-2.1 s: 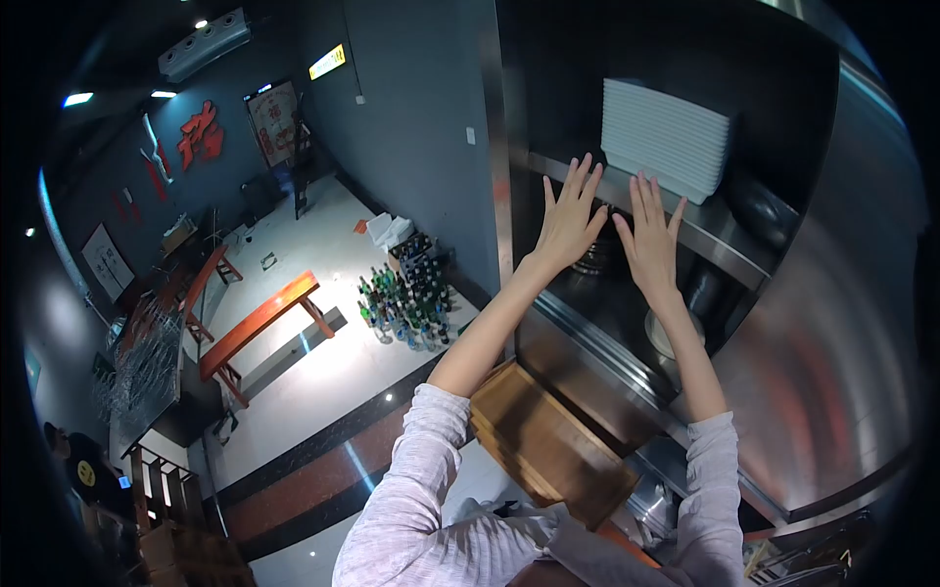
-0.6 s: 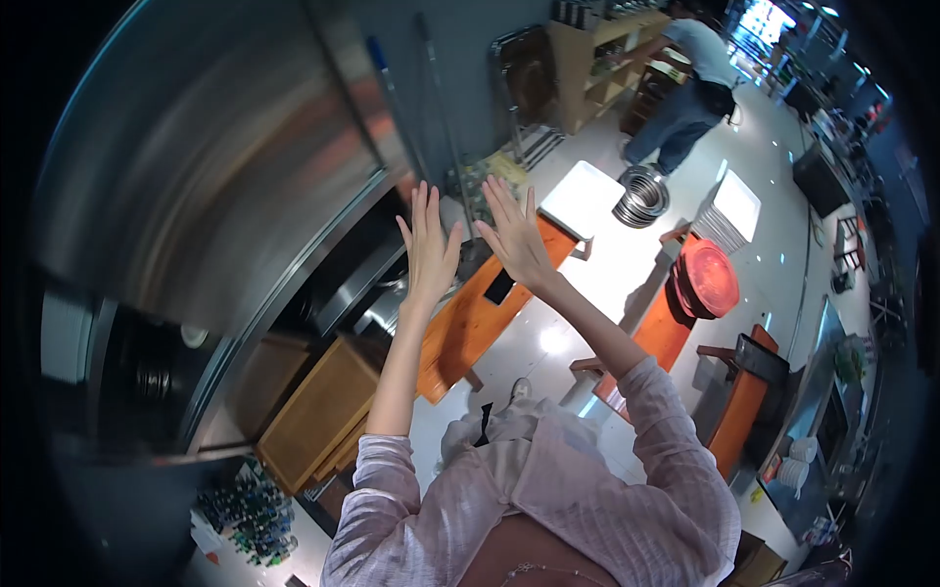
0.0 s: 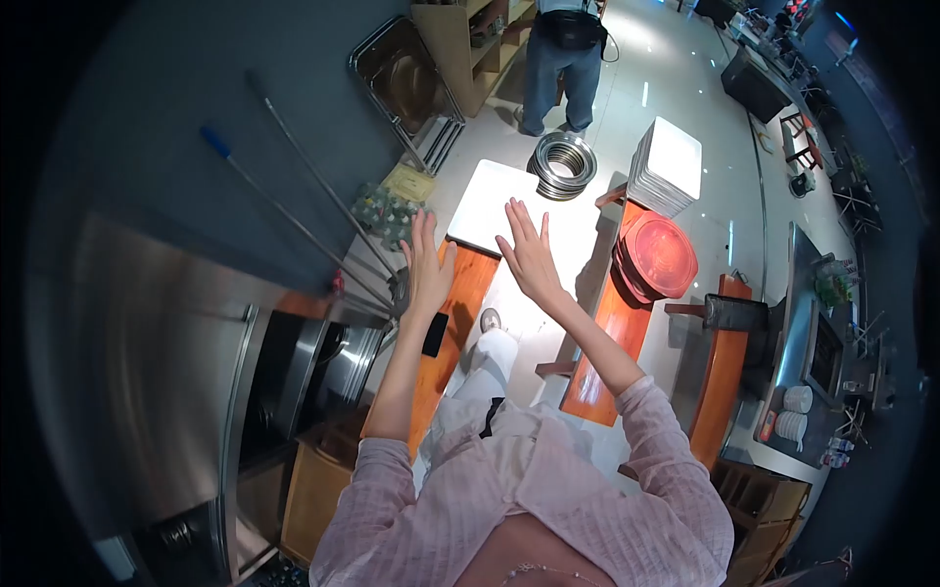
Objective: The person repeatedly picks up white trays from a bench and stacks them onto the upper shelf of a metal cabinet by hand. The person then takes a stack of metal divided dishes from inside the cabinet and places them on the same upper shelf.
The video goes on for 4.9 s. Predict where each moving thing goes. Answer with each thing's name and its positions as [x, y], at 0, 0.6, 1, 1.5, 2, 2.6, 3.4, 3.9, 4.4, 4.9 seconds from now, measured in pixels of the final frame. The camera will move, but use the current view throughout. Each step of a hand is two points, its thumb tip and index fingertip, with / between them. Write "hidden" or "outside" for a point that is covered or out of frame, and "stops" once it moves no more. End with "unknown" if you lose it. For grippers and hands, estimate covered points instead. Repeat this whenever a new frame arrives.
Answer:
white rectangular tray: [492, 207] [492, 207] [492, 207] [488, 207] [490, 208] [493, 210] [470, 233] [421, 310] [382, 492] outside
left hand: [451, 244]/[430, 215] [447, 205]/[434, 195] [464, 238]/[452, 234] [477, 246]/[469, 249] [477, 242]/[468, 247] [473, 242]/[466, 244] [439, 272]/[436, 272] [418, 395]/[409, 389] [433, 548]/[426, 544] outside
right hand: [498, 240]/[510, 204] [491, 182]/[497, 163] [499, 190]/[503, 178] [519, 179]/[518, 169] [520, 176]/[519, 173] [522, 179]/[523, 179] [504, 195]/[507, 185] [434, 230]/[436, 215] [332, 417]/[325, 402] [259, 543]/[248, 534]

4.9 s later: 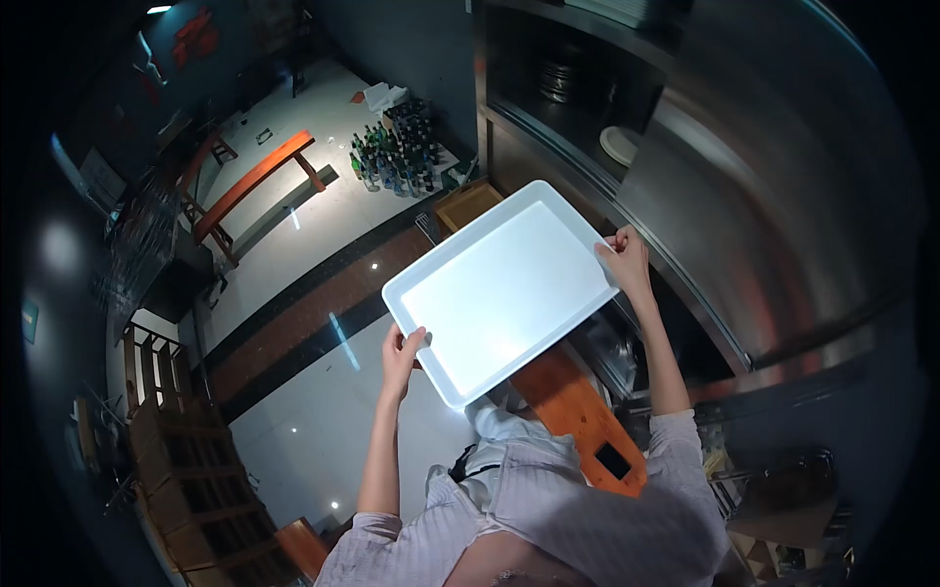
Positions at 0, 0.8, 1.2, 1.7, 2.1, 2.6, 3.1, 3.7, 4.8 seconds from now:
white rectangular tray: [501, 293] [491, 63] outside outside outside outside outside outside outside
left hand: [422, 331]/[420, 321] [426, 129]/[431, 131] [473, 51]/[476, 51] outside outside outside outside outside [575, 39]/[586, 18]
right hand: [599, 248]/[616, 246] [575, 19]/[594, 18] outside outside outside outside outside outside [576, 61]/[606, 46]

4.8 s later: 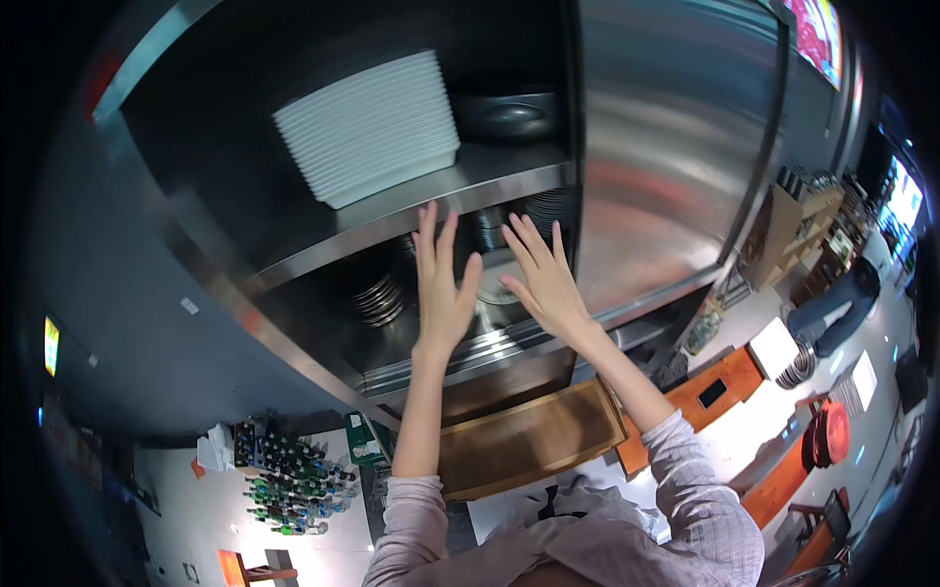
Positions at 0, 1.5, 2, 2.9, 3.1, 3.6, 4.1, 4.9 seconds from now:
white rectangular tray: [773, 348] [773, 348] [773, 348] [773, 348] [769, 348] [767, 353] [782, 357] [795, 326]
left hand: [479, 256]/[454, 212] [830, 332]/[829, 320] [811, 316]/[807, 308] [758, 366]/[751, 366] [754, 367]/[747, 372] [750, 370]/[744, 372] [759, 357]/[758, 362] [782, 349]/[776, 347]
right hand: [500, 280]/[508, 227] [834, 342]/[842, 334] unknown

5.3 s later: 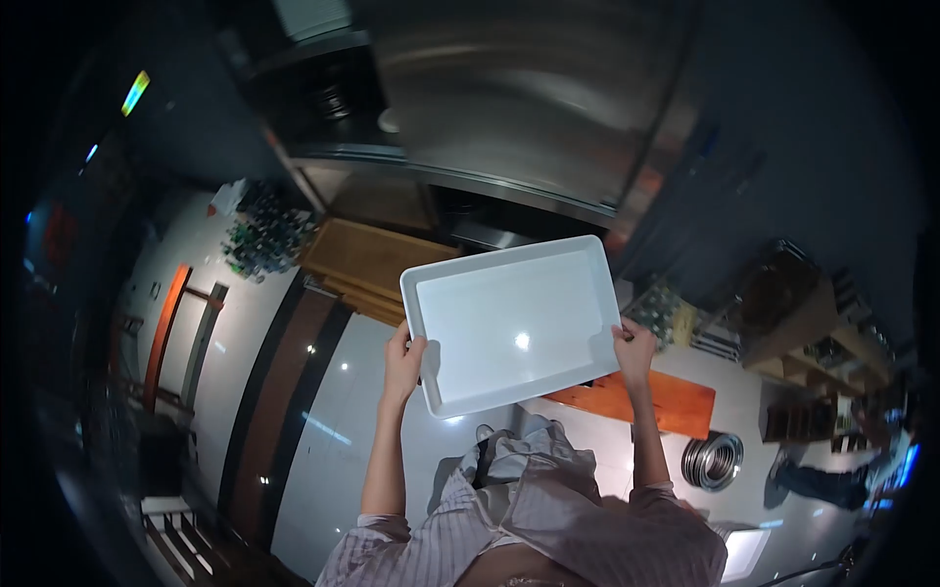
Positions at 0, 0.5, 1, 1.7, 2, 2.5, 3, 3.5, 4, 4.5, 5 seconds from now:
white rectangular tray: [513, 324] [356, 302] [279, 213] [255, 83] [263, 46] [283, 20] [228, 30] [228, 28] [247, 11] outside outside
left hand: [420, 338]/[427, 326] [301, 360]/[305, 350] [244, 277]/[246, 270] [240, 150]/[247, 145] [236, 100]/[244, 94] [245, 60]/[255, 60] [230, 41]/[237, 46] [218, 30]/[225, 23] [221, 10]/[224, 4] outside outside
right hand: [616, 331]/[617, 320] [448, 247]/[449, 236] [345, 159]/[345, 149] [281, 19]/[282, 12] outside outside [225, 34]/[228, 21] [238, 13]/[233, 12] outside outside outside

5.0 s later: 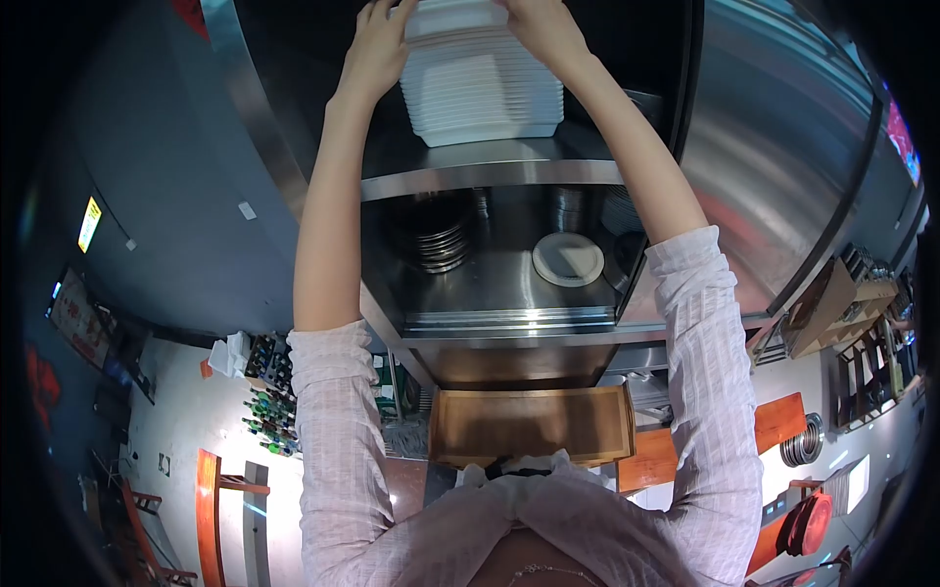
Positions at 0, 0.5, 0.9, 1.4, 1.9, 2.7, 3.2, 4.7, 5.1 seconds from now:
white rectangular tray: [458, 18] [468, 9] [468, 23] [472, 28] [477, 33] hidden hidden hidden hidden
left hand: [398, 29]/outside [405, 19]/[411, 0] [413, 38]/[411, 13] [421, 92]/[404, 61] [489, 195]/[494, 165] [491, 260]/[494, 243] [499, 250]/[499, 237] [503, 259]/[494, 248] [502, 237]/[503, 240]
right hand: [514, 5]/outside [514, 10]/outside [516, 28]/[501, 13] [557, 80]/[542, 42] [546, 273]/[545, 262] [534, 266]/[523, 262] [524, 254]/[514, 247] [517, 270]/[515, 257] [513, 244]/[512, 238]

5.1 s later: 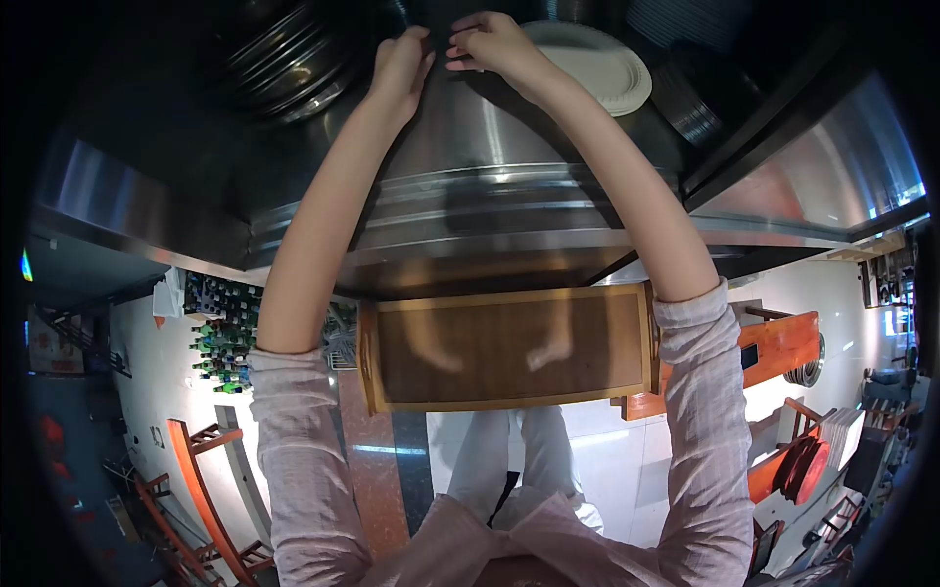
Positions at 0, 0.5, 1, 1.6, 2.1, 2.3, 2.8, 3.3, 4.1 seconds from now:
stack of metal divided dishes: hidden hidden hidden hidden outside outside outside [410, 74] hidden
left hand: [428, 25]/[433, 34] outside outside outside outside outside [425, 22]/[433, 41] [359, 204]/[374, 209] unknown
right hand: [455, 36]/[453, 29] [463, 25]/[461, 18] [457, 22]/[456, 22] [468, 15]/[465, 21] [491, 3]/[486, 8] [501, 3]/[497, 10] [506, 6]/[496, 27] [450, 114]/[443, 150] unknown

